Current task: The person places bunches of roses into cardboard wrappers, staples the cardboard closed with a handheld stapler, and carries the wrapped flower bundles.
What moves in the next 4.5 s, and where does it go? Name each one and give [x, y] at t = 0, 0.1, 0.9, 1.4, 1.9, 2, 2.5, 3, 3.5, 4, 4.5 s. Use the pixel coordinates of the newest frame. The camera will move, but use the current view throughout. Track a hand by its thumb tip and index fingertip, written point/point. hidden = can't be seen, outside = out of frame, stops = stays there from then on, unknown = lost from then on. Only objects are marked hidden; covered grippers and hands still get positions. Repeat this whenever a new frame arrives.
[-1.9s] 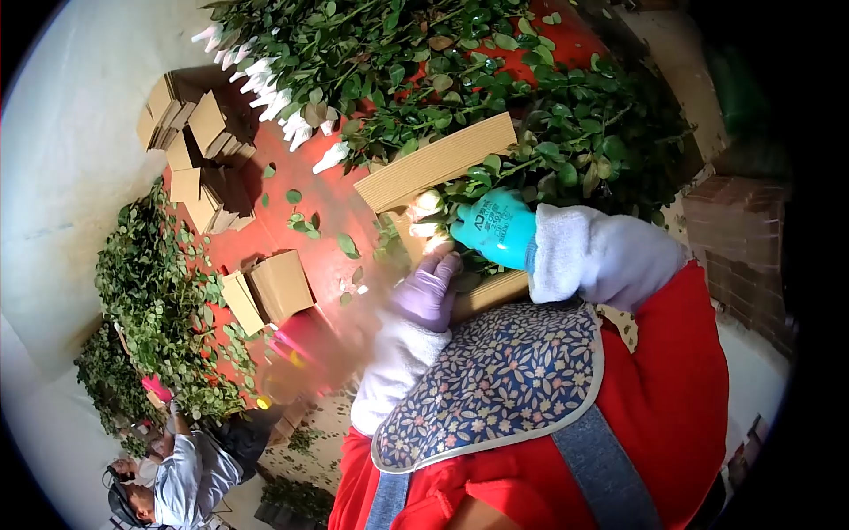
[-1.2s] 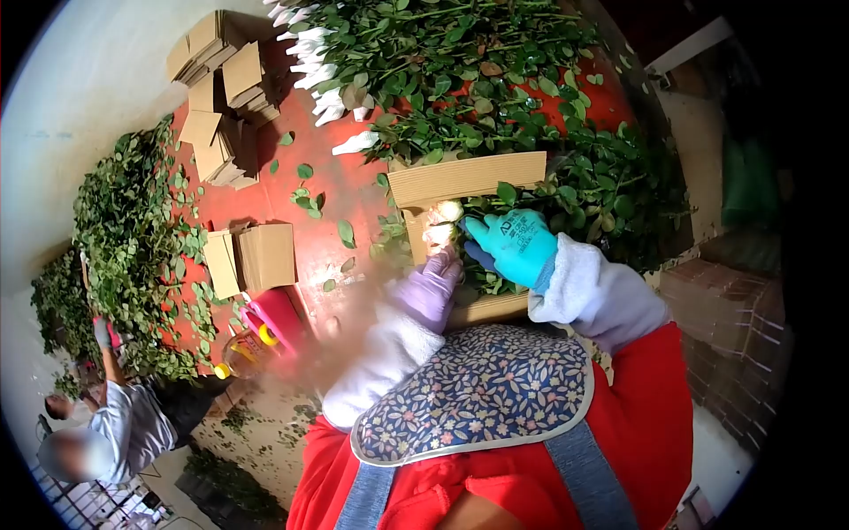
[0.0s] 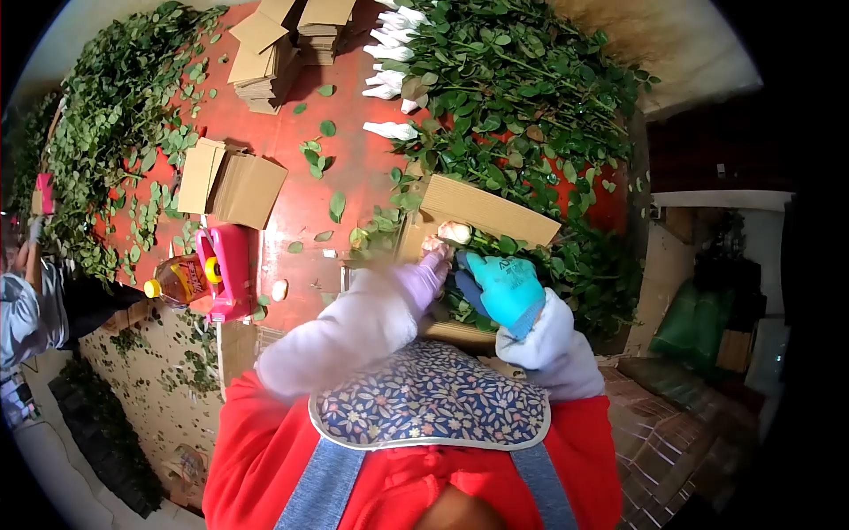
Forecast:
small flat cardboard sheet: hidden hidden hidden hidden hidden hidden hidden hidden hidden [223, 183] [471, 269]
left hand: [435, 278]/[438, 265] [434, 295]/[440, 266] [425, 303]/[438, 265] [446, 273]/[447, 258] [442, 285]/[442, 272] [433, 294]/[440, 270] [410, 264]/[430, 260] [457, 263]/[443, 268] [375, 263]/[388, 252] [252, 191]/[234, 170] [426, 256]/[421, 249]
right hand: [463, 275]/[470, 263] [464, 272]/[471, 250] [484, 285]/[492, 278] [475, 254]/[471, 226] [472, 242]/[466, 222] [472, 246]/[464, 223] [469, 253]/[467, 230] [466, 266]/[465, 232] [484, 262]/[482, 236] [484, 297]/[480, 274] [480, 266]/[467, 261]

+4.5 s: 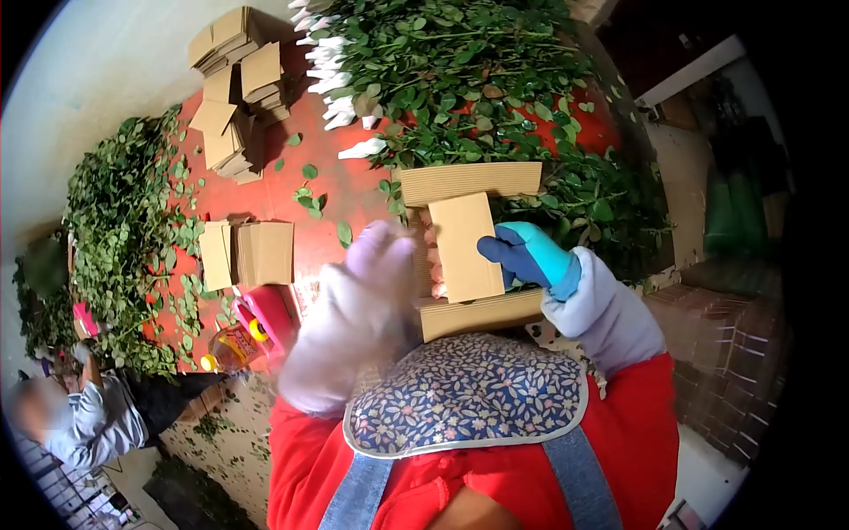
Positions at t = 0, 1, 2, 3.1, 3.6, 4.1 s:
corrugated cardboard wrapper: [478, 248] [473, 252] [472, 226] [469, 253] [450, 260] [448, 257]
small flat cardboard sheet: [466, 246] [466, 232] [450, 213] hidden hidden hidden
left hand: [414, 252]/[410, 247] [469, 247]/[469, 236] [469, 271]/[457, 244] [466, 252]/[454, 235] [417, 259]/[416, 257] [414, 252]/[416, 250]
right hand: [472, 240]/[461, 240] [503, 309]/[482, 289] [475, 237]/[481, 222] [459, 225]/[466, 219] [481, 244]/[466, 235] [484, 246]/[474, 242]

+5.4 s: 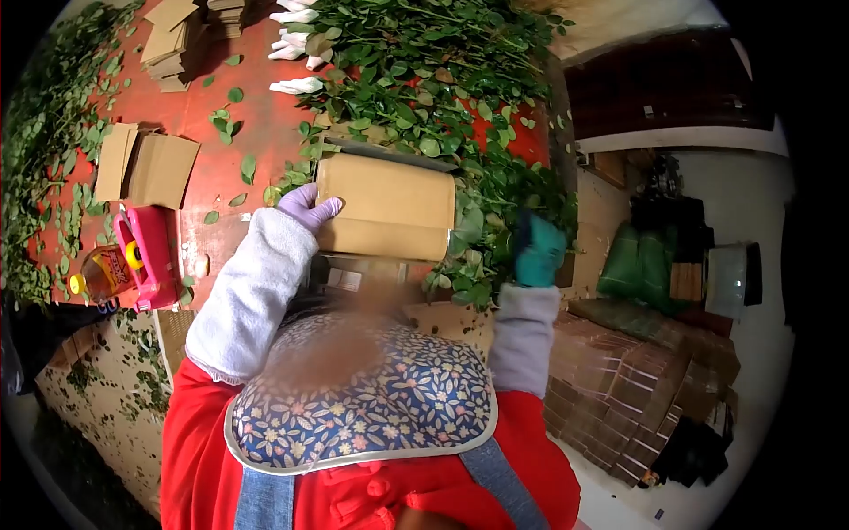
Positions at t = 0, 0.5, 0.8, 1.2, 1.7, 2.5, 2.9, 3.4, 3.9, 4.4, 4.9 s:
grey handheld stapler: [273, 243] [273, 243] [273, 243] [273, 243] [273, 243] [282, 209] [286, 207] [290, 212] [298, 213] [306, 212] [314, 254]
left hand: [340, 201]/[340, 192] [339, 202]/[337, 192] [337, 201]/[339, 189] [341, 200]/[336, 196] [298, 297]/[256, 240] [278, 252]/[291, 216] [267, 234]/[293, 205] [269, 230]/[294, 209] [276, 229]/[283, 210] [276, 229]/[281, 217] [277, 246]/[281, 226]
right hand: [523, 224]/[524, 214] [450, 248]/[474, 217] [510, 227]/[522, 208] [372, 255]/[369, 202] [370, 259]/[363, 205] [361, 249]/[348, 208] [359, 249]/[347, 209] [364, 245]/[348, 208] [363, 253]/[365, 207] [435, 226]/[442, 194] [444, 211]/[446, 190]

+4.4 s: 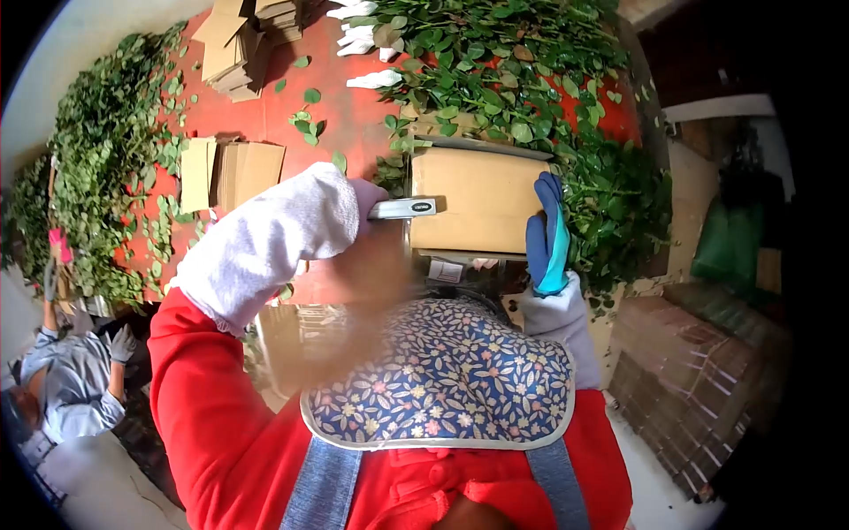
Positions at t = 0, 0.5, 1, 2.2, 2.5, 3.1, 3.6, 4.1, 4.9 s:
corrugated cardboard wrapper: [478, 201] [506, 192] [509, 185] [505, 179] [495, 199] [493, 249] [473, 246] [466, 204] [460, 185]
grey handheld stapler: [401, 208] [394, 248] [410, 241] [376, 190] [357, 185] [350, 206] [386, 175] [469, 184] [595, 211]
left hand: [371, 231]/[375, 218] [373, 244]/[376, 224] [391, 238]/[392, 220] [351, 185]/[359, 176] [350, 168]/[361, 162] [345, 150]/[357, 143] [398, 187]/[415, 183] [446, 246]/[478, 207] [488, 260]/[510, 171]
right hand: [532, 221]/[537, 188] [540, 203]/[541, 181] [538, 197]/[533, 177] [540, 194]/[536, 176] [527, 222]/[521, 203] [521, 272]/[521, 248] [536, 251]/[537, 230] [537, 239]/[548, 219] [560, 231]/[565, 197]

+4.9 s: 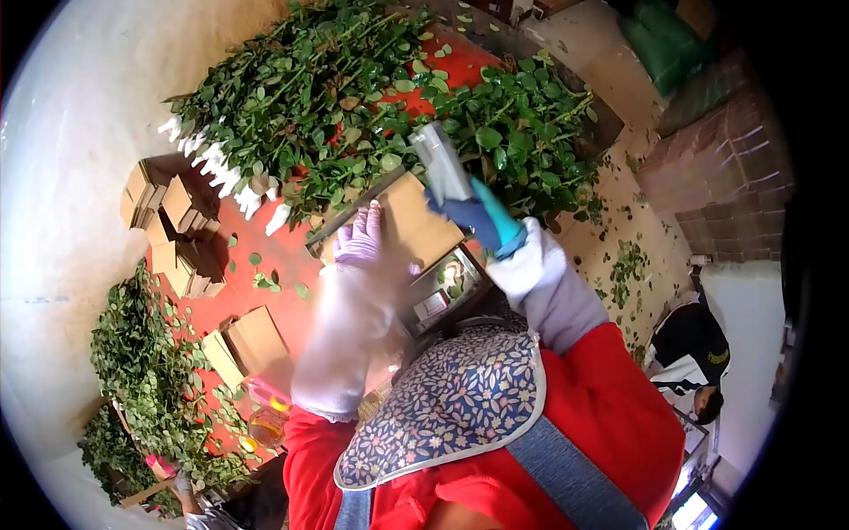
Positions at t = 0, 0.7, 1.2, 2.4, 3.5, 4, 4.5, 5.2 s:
corrugated cardboard wrapper: [398, 229] [397, 234] [396, 235] [385, 244] stops
grey handheld stapler: [443, 168] [483, 221] [481, 221] [476, 280] [335, 310] stops
left hand: [416, 273]/[373, 205] [414, 265]/[401, 218] [416, 267]/[399, 217] [397, 314]/[419, 260] [238, 394]/[240, 396] [269, 467]/[251, 461] [362, 495]/[361, 490] [463, 283]/[465, 285]
right hand: [441, 205]/[430, 179] [497, 234]/[488, 217] [493, 219]/[498, 217] [460, 234]/[441, 225] [422, 288]/[390, 283] [337, 454]/[318, 451] [280, 443]/[287, 446] [396, 139]/[391, 151]

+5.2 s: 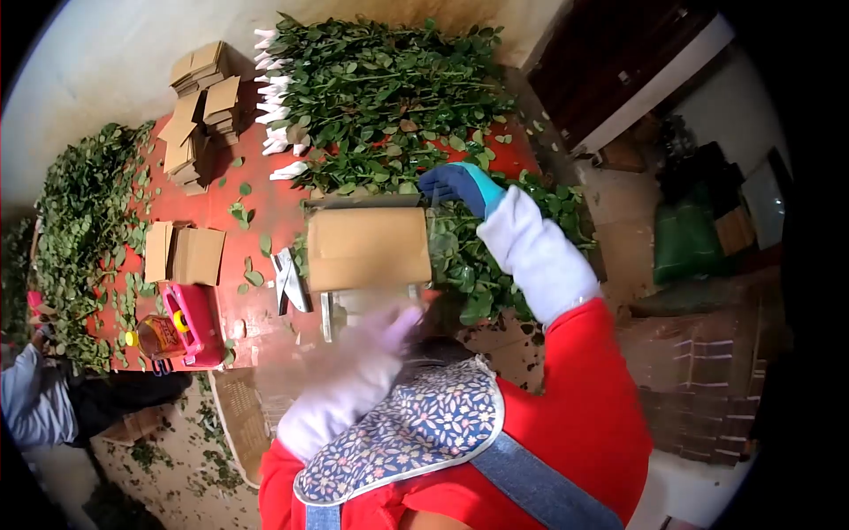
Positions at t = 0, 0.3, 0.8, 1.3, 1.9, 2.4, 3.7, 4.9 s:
bunch of pale pink roses: [471, 258] [471, 258] [471, 258] [471, 258] [471, 258] [471, 258] [487, 235] [226, 390]
corrugated cardboard wrapper: [367, 248] [367, 248] [367, 248] [367, 248] [367, 248] [367, 248] [370, 250] [367, 403]
left hand: [415, 313]/[414, 317] [454, 261]/[456, 268] [455, 289]/[458, 293] [451, 286]/[457, 293] [440, 302]/[444, 307] [425, 288]/[424, 289] [341, 254]/[326, 240] [452, 508]/[444, 507]
right hand: [434, 171]/[423, 178] [421, 202]/[417, 203] [420, 222]/[416, 224] [486, 307]/[477, 305] [538, 277]/[533, 275] [471, 325]/[466, 316] [455, 277]/[444, 276] [342, 380]/[306, 366]

